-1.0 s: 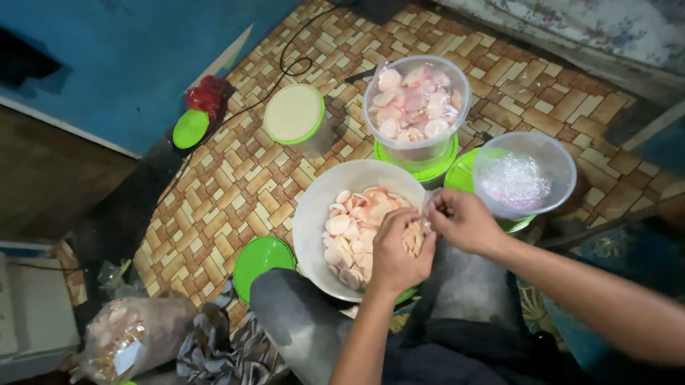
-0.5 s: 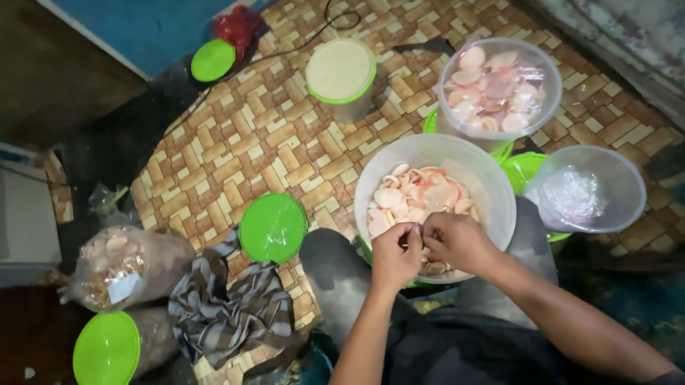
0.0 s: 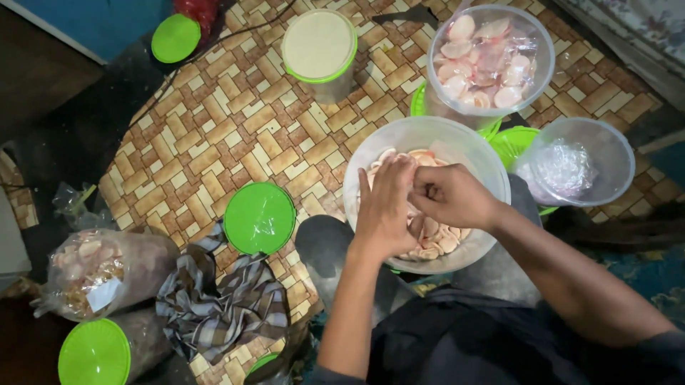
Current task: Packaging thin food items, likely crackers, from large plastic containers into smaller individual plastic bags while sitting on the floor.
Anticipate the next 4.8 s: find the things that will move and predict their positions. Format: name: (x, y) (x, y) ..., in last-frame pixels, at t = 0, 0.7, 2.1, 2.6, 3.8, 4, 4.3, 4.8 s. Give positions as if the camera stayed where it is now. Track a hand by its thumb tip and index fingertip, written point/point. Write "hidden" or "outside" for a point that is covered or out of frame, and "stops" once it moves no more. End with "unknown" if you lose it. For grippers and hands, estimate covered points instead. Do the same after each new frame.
small clear plastic bag: (411, 203) (372, 192) (384, 208) (384, 206) (374, 201) (388, 200) (401, 212) (398, 221)
pale pink round cracker: hidden hidden hidden hidden (410, 176) (416, 191) (403, 208) (397, 226)
left hand: (419, 216)/(414, 163) (373, 191)/(354, 174) (389, 201)/(373, 177) (387, 199)/(371, 185) (392, 199)/(356, 176) (400, 203)/(369, 178) (407, 218)/(393, 181) (392, 198)/(396, 198)
right hand: (414, 200)/(421, 198) (420, 186)/(413, 174) (382, 200)/(389, 182) (385, 197)/(379, 187) (425, 172)/(419, 162) (432, 183)/(425, 169) (405, 204)/(400, 197) (399, 207)/(406, 204)

